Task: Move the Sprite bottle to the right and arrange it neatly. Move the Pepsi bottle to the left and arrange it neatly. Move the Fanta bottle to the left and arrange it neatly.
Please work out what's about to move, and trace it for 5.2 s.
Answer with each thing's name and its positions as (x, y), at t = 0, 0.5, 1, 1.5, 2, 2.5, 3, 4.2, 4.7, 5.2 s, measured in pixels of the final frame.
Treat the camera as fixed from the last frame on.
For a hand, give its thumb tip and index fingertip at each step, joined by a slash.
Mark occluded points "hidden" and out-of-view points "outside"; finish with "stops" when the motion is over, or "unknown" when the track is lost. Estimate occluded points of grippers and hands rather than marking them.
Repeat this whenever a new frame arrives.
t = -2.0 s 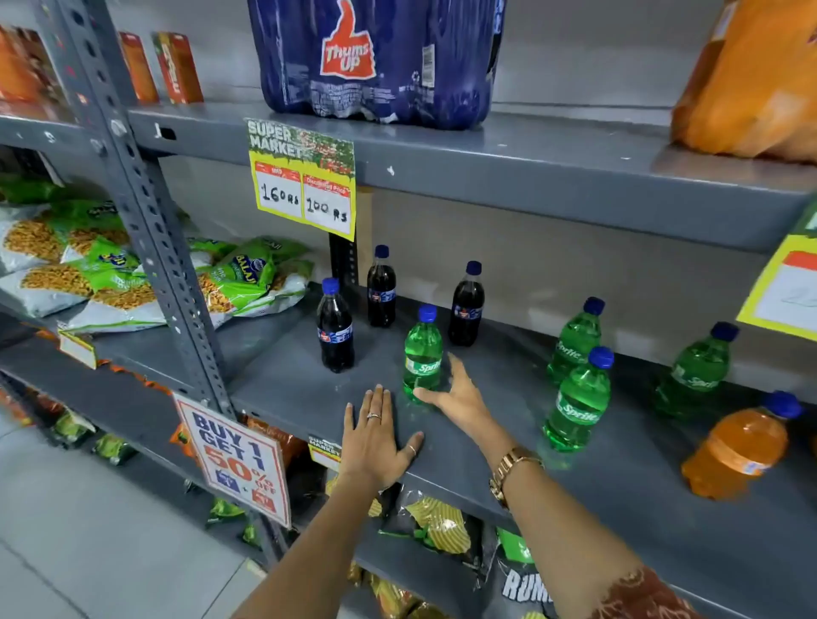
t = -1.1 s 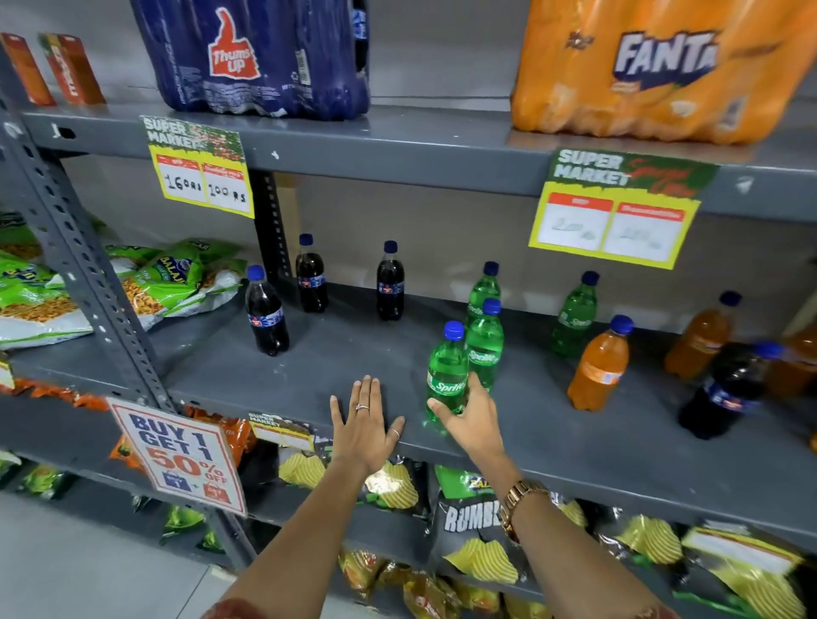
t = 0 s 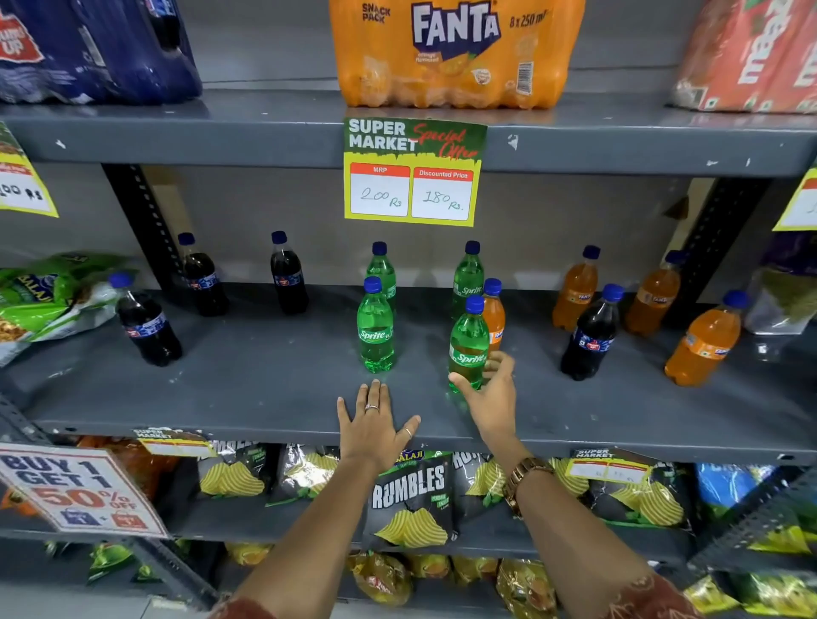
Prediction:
dark Pepsi bottle: (591, 334) (591, 334) (593, 331) (546, 363) (430, 372) (321, 346) (267, 317) (258, 321) stops
left hand: (414, 412)/(381, 379) (423, 411)/(386, 381) (423, 409)/(385, 379) (420, 413)/(384, 381) (329, 412)/(303, 382) (256, 400)/(236, 370) (251, 399)/(232, 369) (287, 401)/(279, 382) (364, 410)/(356, 392) (411, 409)/(398, 391)
right hand: (447, 376)/(486, 357) (559, 373)/(589, 365) (565, 355)/(597, 349) (513, 392)/(543, 387) (407, 403)/(439, 393) (302, 377)/(336, 364) (252, 349)/(284, 337) (356, 354)/(362, 341) (486, 348)/(498, 346) (496, 325)/(503, 321)

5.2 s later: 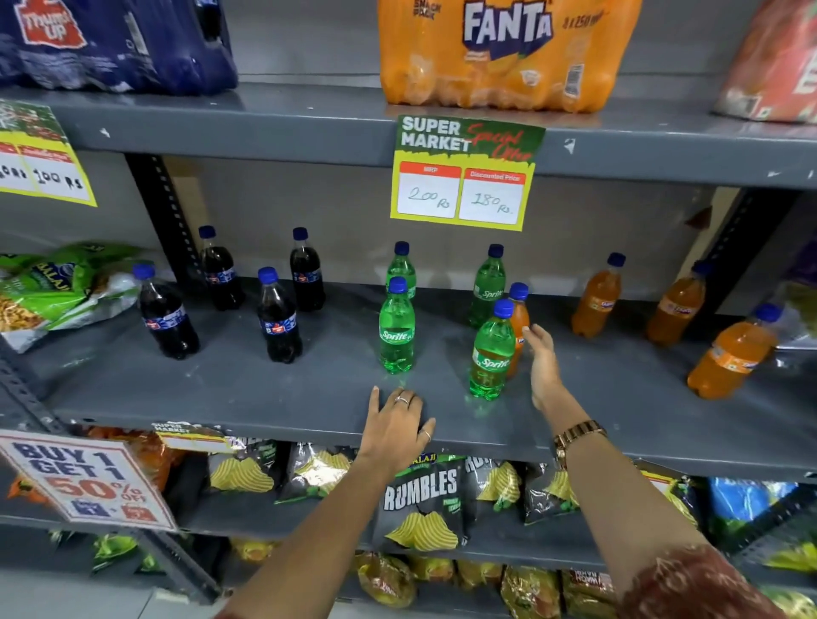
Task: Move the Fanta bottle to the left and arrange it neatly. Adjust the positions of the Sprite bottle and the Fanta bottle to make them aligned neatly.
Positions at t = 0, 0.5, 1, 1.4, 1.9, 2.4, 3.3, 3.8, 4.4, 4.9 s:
green Sprite bottle: (492, 351) (492, 351) (492, 351) (492, 351) (492, 351) (492, 351) (492, 351) (492, 352) (504, 336) (503, 336)
orange Fanta bottle: (516, 328) (515, 329) (513, 328) (520, 331) (603, 341) (631, 341) stops
left hand: (431, 414)/(417, 395) (450, 417)/(437, 397) (474, 426)/(461, 397) (476, 425)/(463, 397) (521, 436)/(511, 410) (524, 437)/(515, 412) (501, 438)/(495, 412) (464, 435)/(450, 395) stops
right hand: (519, 331)/(526, 327) (509, 344)/(511, 325) (506, 365)/(510, 334) (515, 362)/(527, 335) (598, 370)/(611, 343) (617, 376)/(650, 348) (581, 375)/(602, 376) (473, 387)/(488, 360) (491, 373)/(501, 353) (523, 384)/(531, 357)

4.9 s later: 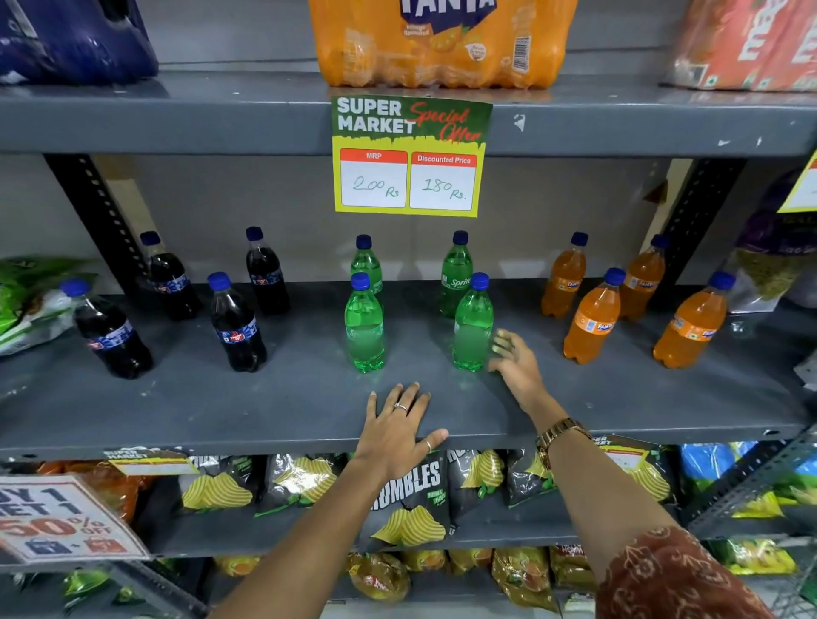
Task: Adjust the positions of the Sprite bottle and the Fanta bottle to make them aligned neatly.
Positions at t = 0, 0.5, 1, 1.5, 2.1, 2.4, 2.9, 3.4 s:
left hand: (441, 425)/(424, 389) (466, 425)/(449, 391) (466, 424)/(448, 391) (468, 425)/(441, 386) (457, 428)/(429, 384) (454, 430)/(412, 381) (336, 431)/(301, 381) (247, 437)/(211, 386)
right hand: (496, 369)/(501, 342) (562, 348)/(610, 340) (569, 349)/(604, 337) (512, 358)/(524, 349) (458, 360)/(473, 336) (457, 362)/(495, 329) (375, 364)/(378, 365) (253, 380)/(282, 351)

